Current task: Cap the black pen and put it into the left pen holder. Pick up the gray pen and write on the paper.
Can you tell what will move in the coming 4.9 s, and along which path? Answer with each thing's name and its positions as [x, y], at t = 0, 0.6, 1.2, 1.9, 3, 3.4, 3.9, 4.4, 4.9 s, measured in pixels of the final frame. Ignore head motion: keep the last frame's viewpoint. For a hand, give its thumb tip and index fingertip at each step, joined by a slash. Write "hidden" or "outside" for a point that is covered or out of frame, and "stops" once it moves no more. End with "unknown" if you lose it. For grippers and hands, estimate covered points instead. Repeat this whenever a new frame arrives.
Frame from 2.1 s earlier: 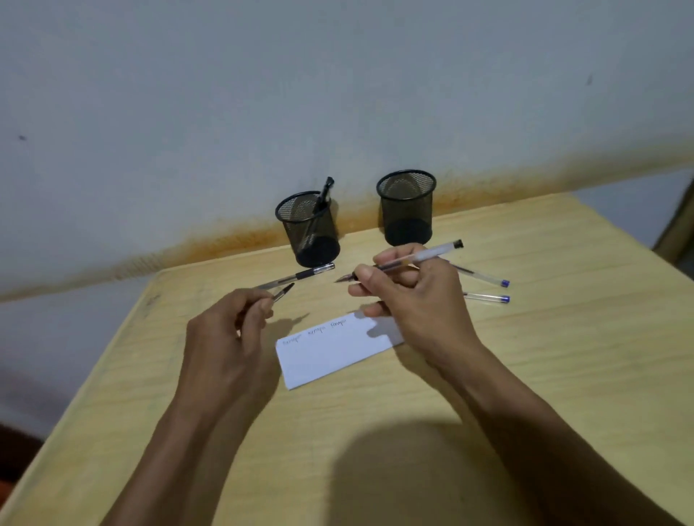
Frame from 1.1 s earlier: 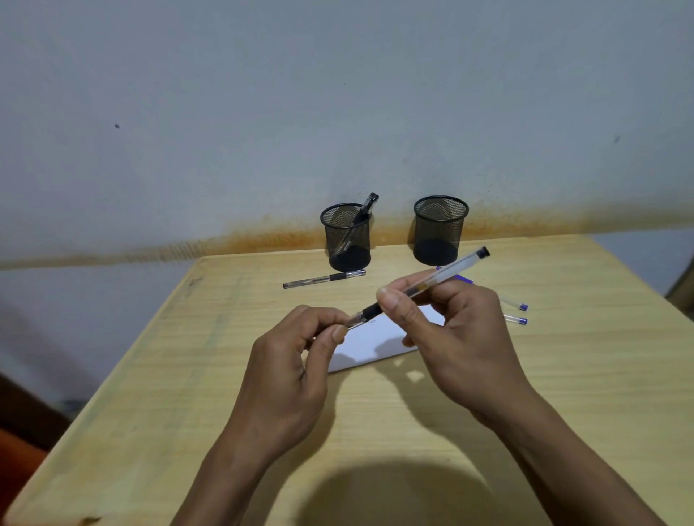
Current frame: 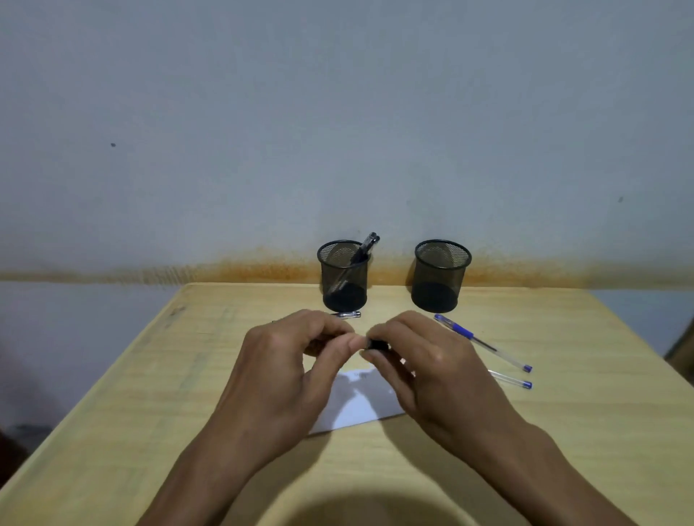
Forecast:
black pen: [382, 346] [376, 240] [359, 262] stops
clear pen cap with black clip: [374, 290] [401, 212] [374, 238] stops
gray pen with black grip: [337, 314] [337, 314] [337, 314] [316, 317] [567, 299] [477, 340] [459, 346] [437, 345] [426, 357]
clear pen cap with dark clip: [350, 314] [350, 314] [350, 314] hidden [275, 361] [306, 339] [320, 340] [314, 340] [314, 340]
left hand: [360, 337]/[359, 338] [347, 258]/[317, 234] [346, 260]/[321, 238] [336, 255]/[313, 235] [272, 370]/[277, 369] [294, 338]/[300, 351] [316, 327]/[317, 330] [341, 410]/[346, 396] [343, 411]/[344, 392]
right hand: [372, 344]/[373, 338] [385, 217]/[392, 222] [367, 241]/[380, 253] [327, 310]/[330, 309] [545, 282]/[537, 297] [458, 329]/[444, 350] [440, 337]/[431, 356] [385, 366]/[392, 357] [380, 379]/[388, 371]

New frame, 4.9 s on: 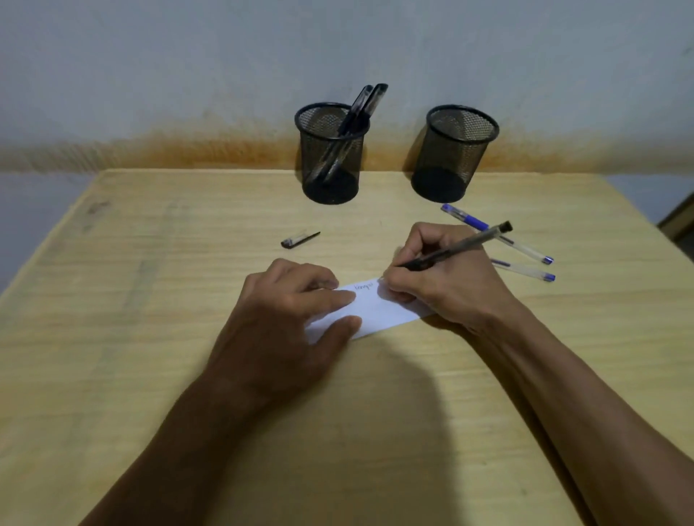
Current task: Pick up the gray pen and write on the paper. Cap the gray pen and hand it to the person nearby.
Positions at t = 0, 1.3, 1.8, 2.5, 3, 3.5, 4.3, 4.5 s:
gray pen with black grip: [449, 252] [455, 254] [461, 251] [473, 257] [455, 253] [523, 213] [510, 206] [504, 192]
clear pen cap with dark clip: [300, 239] [300, 239] [300, 239] [300, 239] [310, 238] [390, 213] [402, 249] [395, 242]
left hand: [353, 321]/[348, 298] [355, 318]/[352, 297] [353, 318]/[350, 298] [339, 293]/[333, 270] [299, 236]/[300, 245] [372, 219]/[389, 212] [388, 253]/[409, 244] [382, 250]/[402, 238]
right hand: [390, 280]/[399, 270] [393, 275]/[409, 273] [398, 269]/[413, 271] [408, 258]/[419, 259] [403, 257]/[410, 247] [483, 208]/[476, 203] [459, 215]/[454, 215] [499, 183]/[478, 199]

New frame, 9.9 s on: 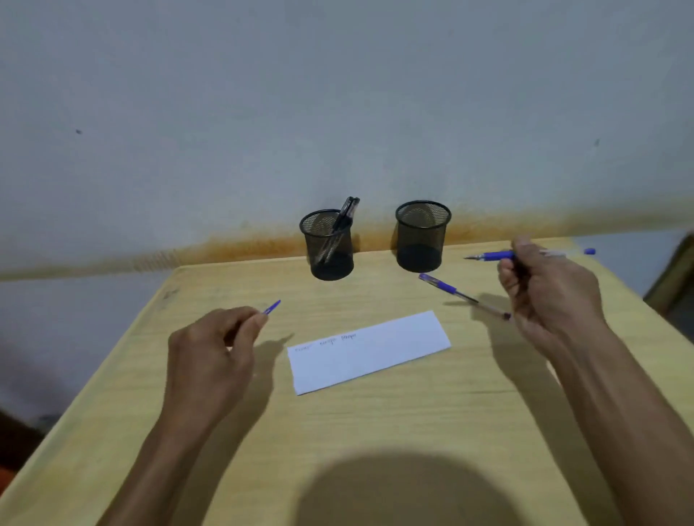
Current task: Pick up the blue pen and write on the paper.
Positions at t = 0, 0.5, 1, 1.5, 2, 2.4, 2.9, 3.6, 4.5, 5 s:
blue pen with clear barrel: [530, 254] [476, 298] [454, 299] [413, 310] [415, 316] [417, 314] [419, 314] [421, 313] [443, 301] [450, 300]
clear pen cap with blue clip: [269, 309] [335, 309] stops
left hand: [256, 316]/[263, 319] [317, 305]/[324, 312] [344, 364]/[343, 345] [341, 368]/[337, 352] [341, 367]/[338, 348] [342, 364]/[338, 347] [343, 364]/[337, 347] [343, 363]/[337, 347] [342, 365]/[338, 348] [327, 297]/[327, 293]
right hand: [519, 236]/[518, 244] [451, 293]/[461, 291] [409, 305]/[418, 302] [370, 339]/[374, 329] [369, 339]/[379, 332] [369, 336]/[381, 331] [370, 336]/[383, 333] [372, 331]/[384, 331] [395, 308]/[407, 308] [399, 295]/[412, 296]

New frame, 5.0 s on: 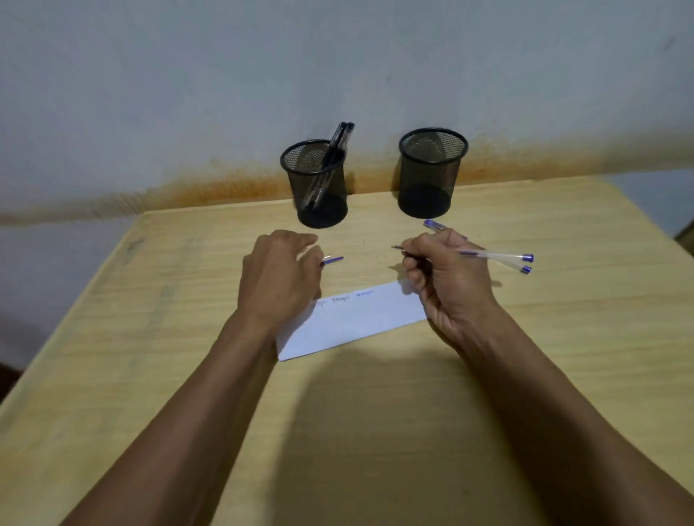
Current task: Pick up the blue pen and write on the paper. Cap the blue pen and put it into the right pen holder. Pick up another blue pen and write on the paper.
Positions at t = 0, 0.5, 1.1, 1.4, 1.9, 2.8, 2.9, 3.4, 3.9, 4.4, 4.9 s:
blue pen with clear barrel: [463, 253] [451, 243] [448, 249] [421, 262] [421, 267] [513, 95] [508, 81] [449, 155] [438, 162] stops
clear pen cap with blue clip: [329, 260] [336, 244] [336, 299] [325, 304] [344, 300] [565, 44] [556, 36] [475, 117] [466, 127] stops
blue pen with clear barrel: [480, 248] [480, 248] [480, 248] [480, 248] [480, 248] [480, 248] [480, 248] [480, 248] [480, 248] [456, 233] [449, 245]
clear pen cap with blue clip: [434, 226] [434, 226] [434, 226] [434, 226] [434, 226] [434, 226] [434, 226] [434, 226] [434, 226] [437, 225] [417, 239]
left hand: [315, 249]/[316, 244] [325, 243]/[328, 247] [321, 310]/[327, 309] [310, 316]/[318, 310] [333, 309]/[343, 300] [440, 167]/[413, 134] [445, 154]/[405, 124] [455, 150]/[435, 140] [454, 151]/[430, 144] [448, 147]/[390, 127] [420, 240]/[419, 229]
right hand: [402, 246]/[418, 248] [395, 240]/[408, 234] [380, 254]/[386, 275] [358, 271]/[367, 293] [360, 275]/[363, 295] [532, 63]/[541, 77] [529, 48]/[532, 68] [466, 119]/[467, 133] [484, 159]/[487, 163] [456, 219]/[463, 227] [434, 238]/[448, 246]

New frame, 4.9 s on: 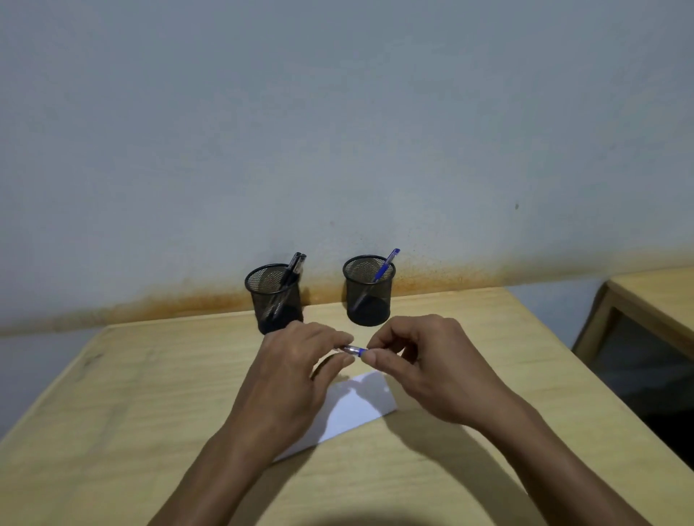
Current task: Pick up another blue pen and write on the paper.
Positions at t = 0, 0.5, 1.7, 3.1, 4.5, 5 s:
blue pen with clear barrel: [374, 356] [354, 346] [427, 351] [376, 368] [382, 364] [384, 364]
clear pen cap with blue clip: [351, 350] [306, 383] [296, 364] [282, 365] stops
left hand: [350, 353]/[352, 343] [306, 388]/[316, 396] [288, 362]/[289, 373] [308, 435]/[303, 413] stops
right hand: [361, 351]/[373, 357] [331, 365]/[328, 362] [406, 349]/[403, 370] [336, 394]/[346, 390] [339, 388]/[355, 387] [342, 385]/[357, 387]

